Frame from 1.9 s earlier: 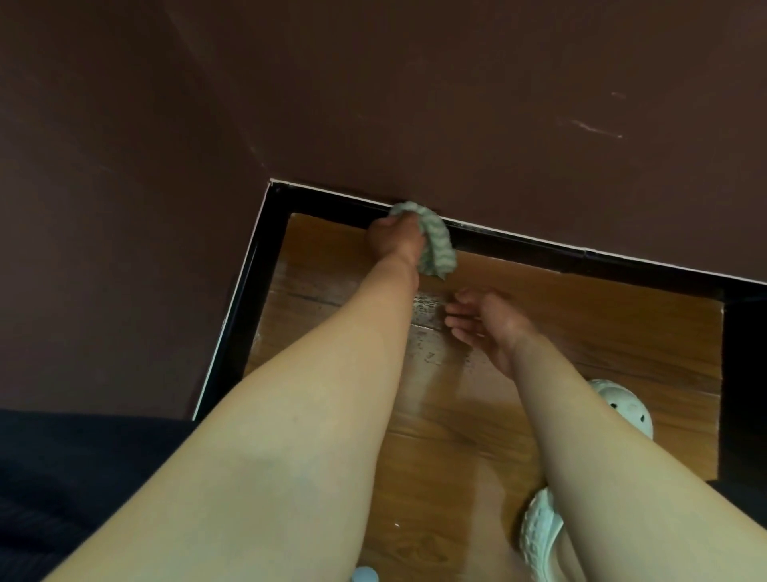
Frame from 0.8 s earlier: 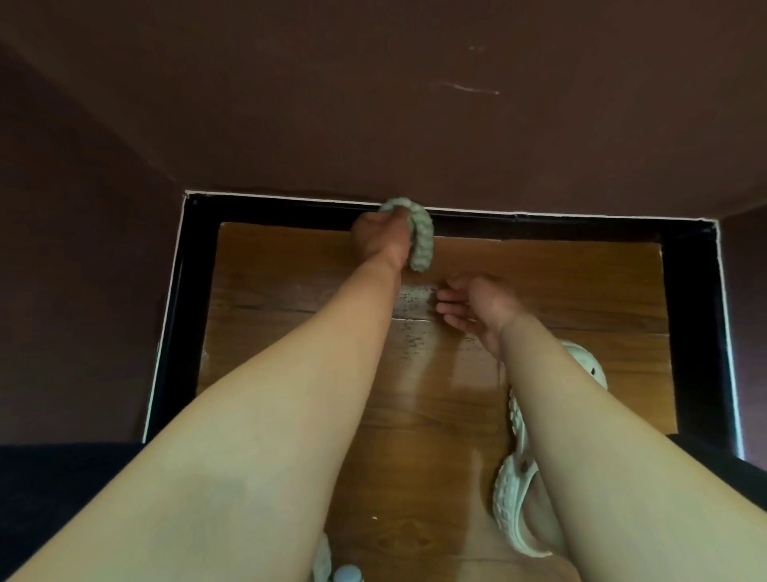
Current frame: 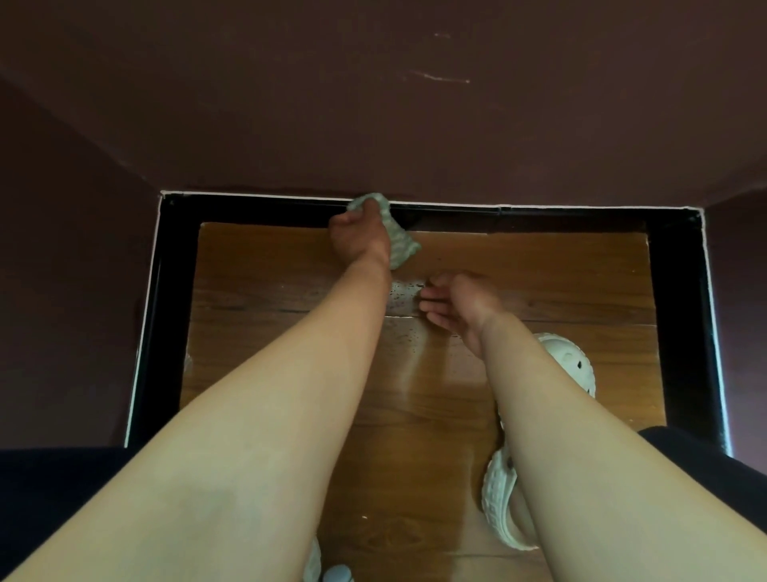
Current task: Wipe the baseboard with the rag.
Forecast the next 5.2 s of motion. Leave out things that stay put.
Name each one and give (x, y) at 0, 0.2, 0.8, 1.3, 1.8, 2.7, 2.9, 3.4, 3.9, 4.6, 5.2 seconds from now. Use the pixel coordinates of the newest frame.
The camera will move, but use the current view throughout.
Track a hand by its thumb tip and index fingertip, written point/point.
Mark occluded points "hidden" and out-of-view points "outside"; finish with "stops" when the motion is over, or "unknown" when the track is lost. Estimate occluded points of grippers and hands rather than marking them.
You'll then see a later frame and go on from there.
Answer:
light green rag: (391, 228) (412, 224) (394, 231) (383, 236) (426, 241) (452, 248) (416, 247) (432, 252) (448, 256) (497, 339) (492, 319)
left hand: (374, 199)/(367, 212) (399, 206)/(390, 216) (379, 204)/(378, 217) (354, 228)/(370, 222) (394, 233)/(406, 221) (427, 224)/(432, 222) (379, 217)/(379, 232) (402, 228)/(409, 233) (408, 238)/(425, 232) (477, 302)/(475, 287) (460, 301)/(433, 288)
right hand: (438, 280)/(428, 279) (430, 274)/(418, 275) (415, 270)/(405, 271) (415, 271)/(404, 273) (439, 285)/(426, 284) (435, 293)/(424, 291) (438, 295)/(428, 293) (447, 299)/(438, 294) (451, 284)/(481, 266) (527, 348)/(532, 329) (563, 341)/(558, 320)

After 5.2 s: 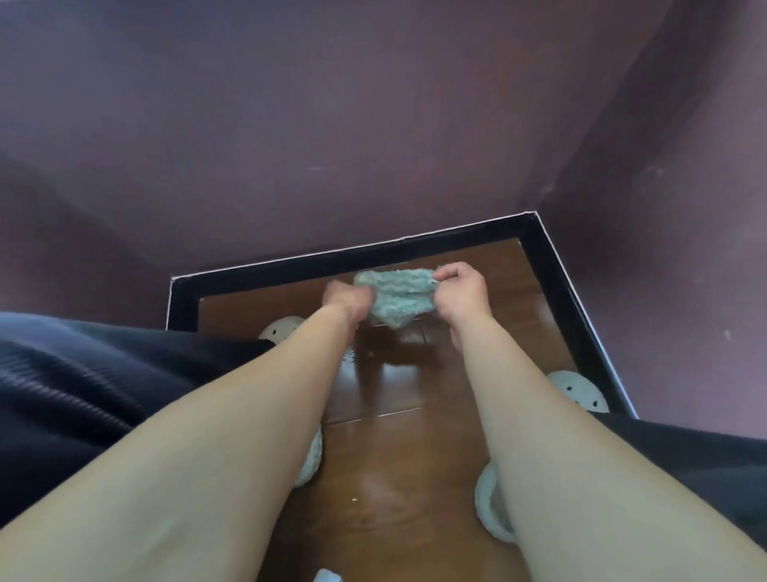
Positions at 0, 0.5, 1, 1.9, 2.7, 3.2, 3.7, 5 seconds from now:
light green rag: (399, 295) (398, 276) (396, 257) (415, 256) (374, 270) (394, 267) (426, 264) (429, 245)
left hand: (377, 290)/(363, 292) (380, 267)/(376, 273) (376, 249)/(372, 263) (395, 246)/(400, 246) (343, 250)/(351, 260) (383, 264)/(387, 255) (414, 263)/(417, 252) (445, 245)/(453, 236)
right hand: (442, 294)/(430, 279) (424, 263)/(425, 263) (447, 263)/(445, 267) (446, 270)/(437, 269) (442, 274)/(432, 272) (445, 281)/(435, 282) (471, 288)/(459, 288) (485, 298)/(473, 299)

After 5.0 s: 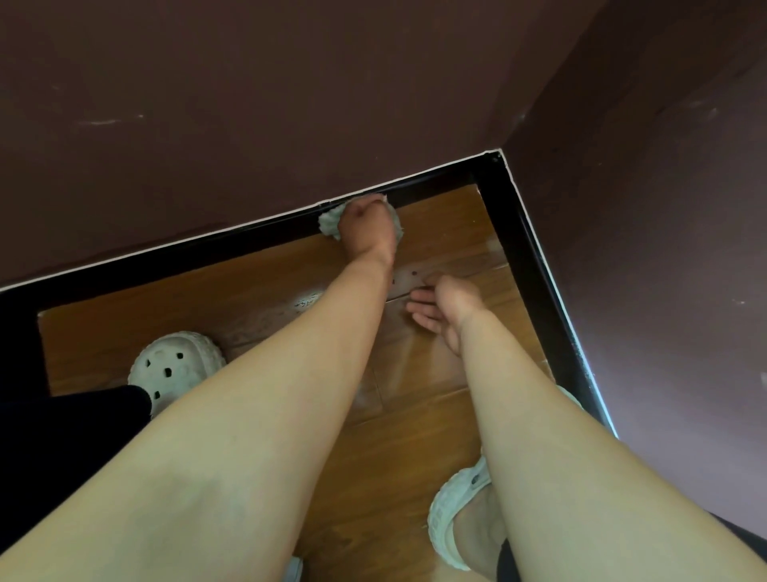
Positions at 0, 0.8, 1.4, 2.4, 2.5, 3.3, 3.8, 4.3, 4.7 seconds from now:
light green rag: (355, 214) (412, 203) (465, 190) (442, 189) (426, 185) (397, 188) (490, 155) (515, 205) (501, 215)
left hand: (377, 212)/(387, 199) (423, 241)/(434, 206) (464, 231)/(481, 199) (446, 211)/(448, 201) (431, 210)/(429, 202) (398, 191)/(376, 188) (501, 160)/(481, 165) (516, 223)/(511, 205) (500, 227)/(500, 217)
right hand: (434, 283)/(420, 280) (463, 269)/(446, 268) (486, 276)/(471, 274) (472, 276)/(457, 274) (462, 272)/(447, 271) (479, 285)/(462, 282) (503, 268)/(487, 265) (482, 276)/(466, 275) (491, 287)/(475, 284)

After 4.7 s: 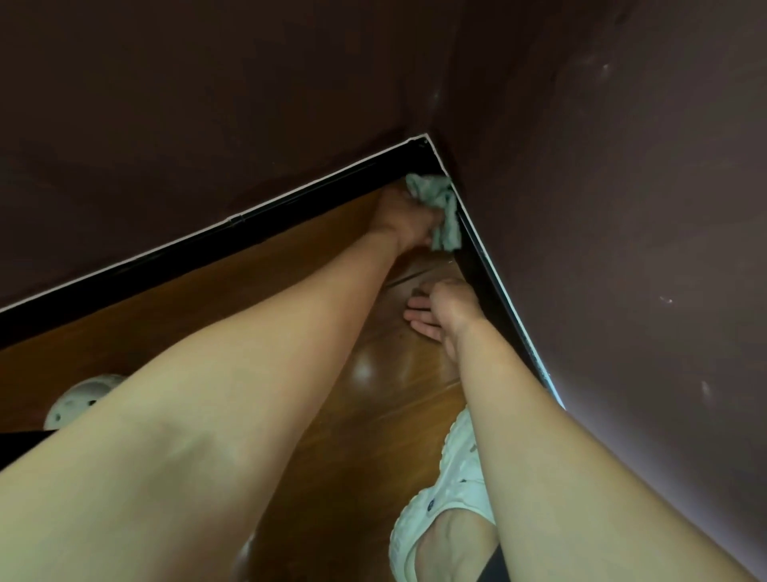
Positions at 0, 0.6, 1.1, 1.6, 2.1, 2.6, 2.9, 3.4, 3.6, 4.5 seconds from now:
light green rag: (439, 206) (437, 227) (431, 203) (430, 191) (429, 265) (336, 282) (343, 340) (291, 464) (262, 545) outside
left hand: (440, 219)/(437, 209) (434, 241)/(433, 217) (420, 228)/(419, 193) (429, 221)/(423, 189) (401, 287)/(412, 273) (323, 291)/(336, 286) (313, 337)/(334, 332) (267, 475)/(264, 458) (215, 570)/(205, 490) outside
right hand: (435, 287)/(421, 284) (440, 290)/(427, 288) (444, 292)/(431, 290) (449, 285)/(435, 283) (419, 309)/(405, 301) (361, 347)/(368, 326) (364, 360)/(363, 337) (319, 482)/(337, 426) (282, 553)/(316, 464) outside

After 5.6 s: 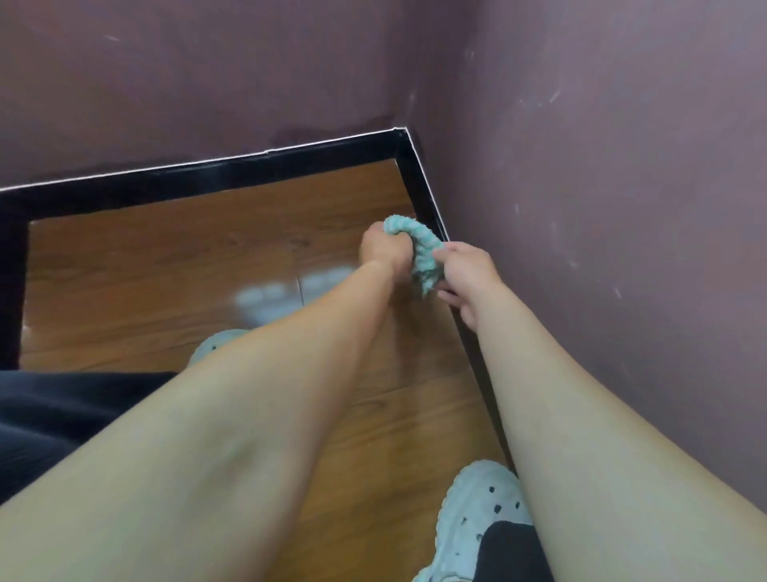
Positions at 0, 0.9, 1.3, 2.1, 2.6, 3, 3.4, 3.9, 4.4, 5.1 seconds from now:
light green rag: (421, 247) (449, 244) (442, 235) (450, 275) (449, 267) (454, 271) (457, 282) (468, 301) (468, 303) (484, 349)
left hand: (400, 242)/(407, 236) (446, 246)/(444, 252) (438, 246)/(447, 234) (437, 276)/(451, 272) (438, 272)/(455, 262) (437, 287)/(454, 271) (455, 306)/(461, 275) (466, 322)/(467, 291) (465, 324)/(466, 287) (464, 353)/(475, 329)
right hand: (438, 257)/(431, 250) (450, 280)/(449, 283) (450, 287)/(449, 293) (450, 303)/(450, 306) (452, 300)/(451, 304) (446, 306)/(443, 309) (472, 354)/(456, 346) (498, 402)/(481, 387) (493, 400)/(476, 382) (461, 433)/(446, 414)

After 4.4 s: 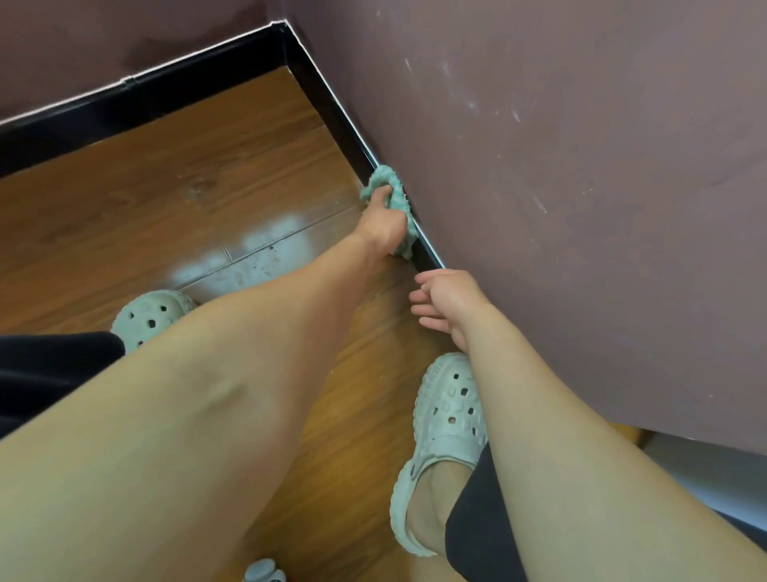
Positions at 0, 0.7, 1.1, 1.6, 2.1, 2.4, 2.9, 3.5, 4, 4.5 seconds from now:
light green rag: (394, 202) (416, 242) (360, 304) (416, 356) (411, 323) (403, 274) (429, 266) (413, 241) (430, 270) (450, 309)
left hand: (394, 224)/(390, 187) (395, 249)/(404, 224) (339, 298)/(341, 281) (393, 345)/(409, 320) (391, 317)/(395, 305) (393, 289)/(393, 263) (429, 269)/(427, 251) (422, 255)/(422, 234) (426, 281)/(435, 264) (436, 320)/(450, 301)
right hand: (435, 291)/(418, 280) (411, 330)/(394, 317) (398, 387)/(369, 370) (481, 405)/(456, 394) (463, 386)/(439, 382) (473, 363)/(447, 351) (448, 349)/(428, 332) (462, 353)/(438, 339) (461, 355)/(438, 342) (456, 376)/(435, 364)

